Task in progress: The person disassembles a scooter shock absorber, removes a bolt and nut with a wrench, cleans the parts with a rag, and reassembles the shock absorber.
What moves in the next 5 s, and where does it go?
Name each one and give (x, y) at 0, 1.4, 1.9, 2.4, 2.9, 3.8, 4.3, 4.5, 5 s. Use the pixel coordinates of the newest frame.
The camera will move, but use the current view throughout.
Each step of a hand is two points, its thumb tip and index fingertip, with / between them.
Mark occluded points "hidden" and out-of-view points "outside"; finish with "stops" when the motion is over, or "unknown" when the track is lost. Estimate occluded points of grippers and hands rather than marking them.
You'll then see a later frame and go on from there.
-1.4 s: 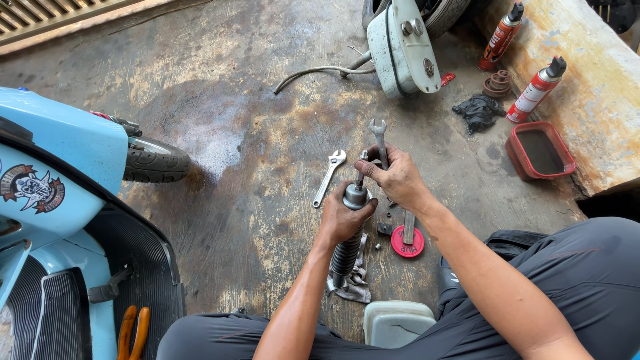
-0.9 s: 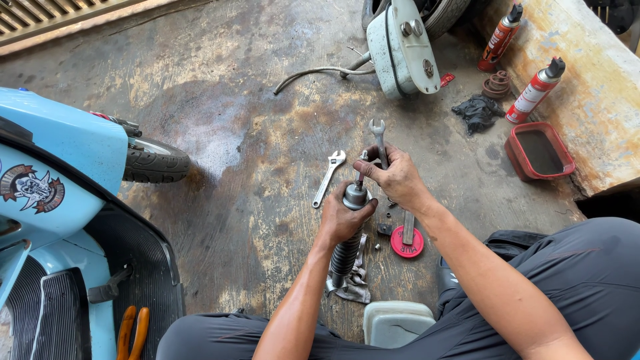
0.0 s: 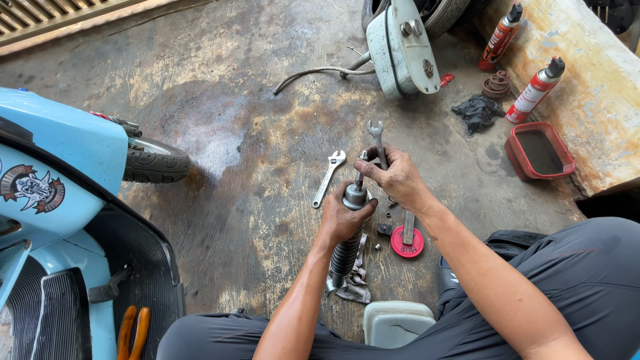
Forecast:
right hand: (359, 163)/(365, 157) (362, 162)/(365, 155) (367, 164)/(361, 155) (362, 162)/(364, 154) (362, 166)/(363, 155) (357, 169)/(361, 164) (356, 169)/(364, 168) (356, 170)/(366, 169) (355, 170)/(360, 171)

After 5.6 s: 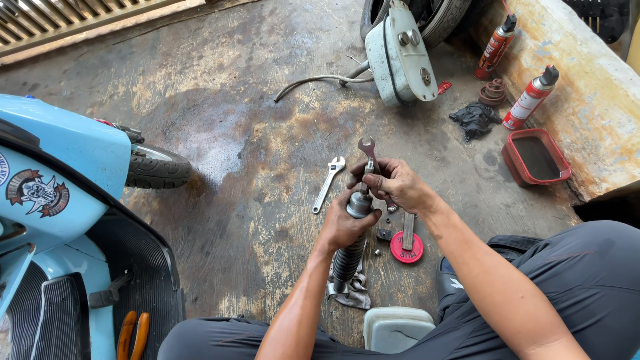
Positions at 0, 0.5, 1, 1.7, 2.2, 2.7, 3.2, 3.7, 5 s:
shock absorber with black coil spring: (351, 239) (353, 238) (349, 239) (353, 242) (349, 240) (341, 230) (336, 229) (327, 228) (350, 248)
silver combination wrench: (378, 174) (374, 170) (391, 154) (379, 172) (380, 175) (373, 174) (362, 177) (381, 163) (372, 183)
left hand: (384, 215)/(369, 195) (380, 205)/(362, 192) (373, 204)/(358, 192) (375, 211)/(365, 198) (376, 211)/(365, 197) (360, 193)/(346, 186) (350, 190)/(336, 184) (345, 192)/(330, 182) (369, 226)/(369, 213)
right hand: (361, 175)/(356, 170) (349, 174)/(351, 171) (383, 159)/(380, 161) (366, 177)/(359, 171) (364, 177)/(360, 170) (383, 180)/(381, 173) (369, 186)/(370, 184) (390, 165)/(397, 173) (369, 184)/(365, 187)

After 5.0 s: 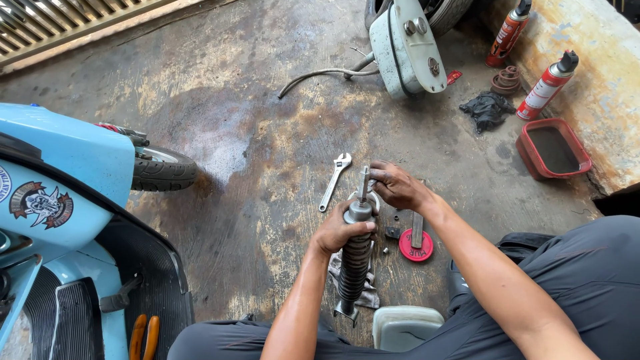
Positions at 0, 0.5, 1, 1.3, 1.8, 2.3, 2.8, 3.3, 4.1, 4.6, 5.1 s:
shock absorber with black coil spring: (356, 250) (354, 247) (366, 249) (362, 251) (350, 241) (345, 244) (341, 241) (336, 247) (353, 253) stops
silver combination wrench: (378, 183) (376, 188) (375, 190) (374, 194) (394, 184) (436, 216) (429, 221) stops
small dark nut: (396, 218) (396, 218) (396, 218) (396, 218) (396, 218) (396, 218) (396, 218) (387, 217) (379, 178) stops
left hand: (376, 227)/(375, 214) (380, 221)/(377, 214) (385, 204)/(374, 199) (378, 206)/(368, 201) (377, 210)/(363, 200) (362, 210)/(352, 207) (361, 213)/(350, 211) (356, 218)/(345, 215) (377, 223)/(365, 219) (386, 227)/(375, 221) (384, 227)/(373, 221)
right hand: (375, 183)/(372, 187) (368, 181)/(366, 191) (370, 180)/(379, 194) (372, 187)/(387, 196) (384, 174)/(393, 186) (438, 226)/(442, 225) (424, 221)/(424, 216) (391, 228)/(390, 223) (384, 191)/(381, 181) stops

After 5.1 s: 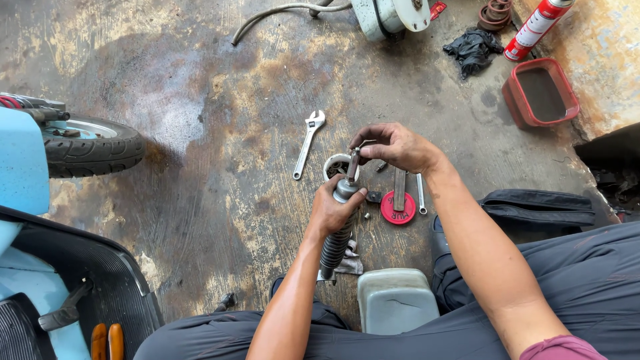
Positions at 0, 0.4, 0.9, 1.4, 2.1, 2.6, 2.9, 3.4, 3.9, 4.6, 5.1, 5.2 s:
shock absorber with black coil spring: (338, 225) (335, 224) (332, 220) (331, 217) (325, 220) (316, 221) (309, 209) (290, 190) (284, 189) (301, 183) (314, 188) (313, 187)
small dark nut: (357, 150) (353, 152) (344, 151) (342, 148) (327, 148) (310, 151) (289, 155) (254, 150) (228, 152) (264, 150) (290, 159) (288, 160)
black mounting block: (373, 197) (373, 197) (373, 197) (373, 197) (376, 195) (375, 190) (380, 174) (389, 168) (347, 227) (352, 242) (345, 161) (330, 155)
stained grey rag: (348, 254) (348, 254) (348, 254) (348, 254) (348, 254) (348, 254) (348, 254) (348, 254) (323, 225) (338, 244) (335, 257) (335, 257)
left hand: (366, 195)/(354, 187) (364, 195)/(351, 188) (359, 190)/(346, 183) (357, 188)/(343, 181) (346, 186)/(333, 181) (333, 186)/(323, 183) (323, 180)/(313, 178) (300, 164)/(291, 157) (286, 161)/(280, 154) (313, 162)/(303, 154) (330, 172)/(319, 155) (330, 173)/(318, 155)
right hand: (364, 156)/(358, 146) (361, 158)/(359, 148) (362, 140)/(352, 139) (361, 144)/(353, 141) (378, 189)/(378, 181) (376, 193)/(377, 187) (383, 174)/(384, 169) (393, 166)/(393, 163) (349, 231)/(348, 223) (357, 256)/(358, 248) (351, 159)/(355, 150) (337, 148)/(344, 138)

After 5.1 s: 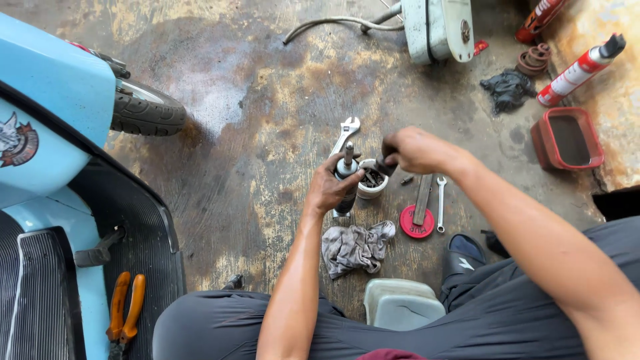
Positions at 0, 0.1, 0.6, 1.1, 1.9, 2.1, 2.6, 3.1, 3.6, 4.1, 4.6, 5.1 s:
black mounting block: (385, 166) (380, 154) (352, 143) (346, 149) (347, 150) (347, 150) stops
right hand: (389, 167)/(392, 161) (384, 151)/(390, 145) (355, 140)/(357, 135) (347, 145)/(350, 137) (349, 142)/(352, 137) (349, 142)/(354, 136) (347, 161)/(339, 142) (351, 163)/(339, 141) (344, 164)/(341, 140) (349, 161)/(336, 138) (350, 162)/(357, 144) (344, 162)/(347, 142)

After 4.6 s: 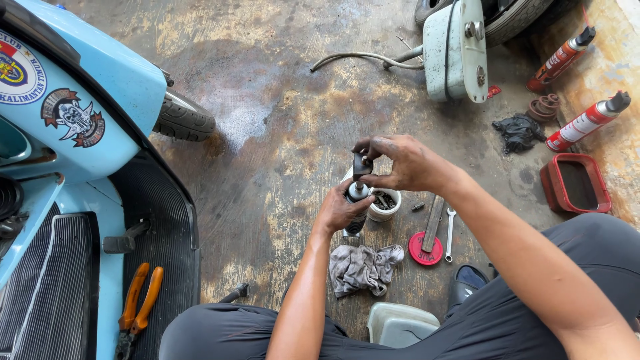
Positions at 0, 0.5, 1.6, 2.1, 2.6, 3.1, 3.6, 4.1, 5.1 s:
right hand: (368, 180)/(375, 164) (361, 180)/(366, 161) (362, 178)/(369, 162) (363, 180)/(366, 170) (359, 178)/(365, 167) (355, 177)/(364, 167) (355, 183)/(359, 155) (362, 182)/(357, 154) (380, 164)/(364, 137)

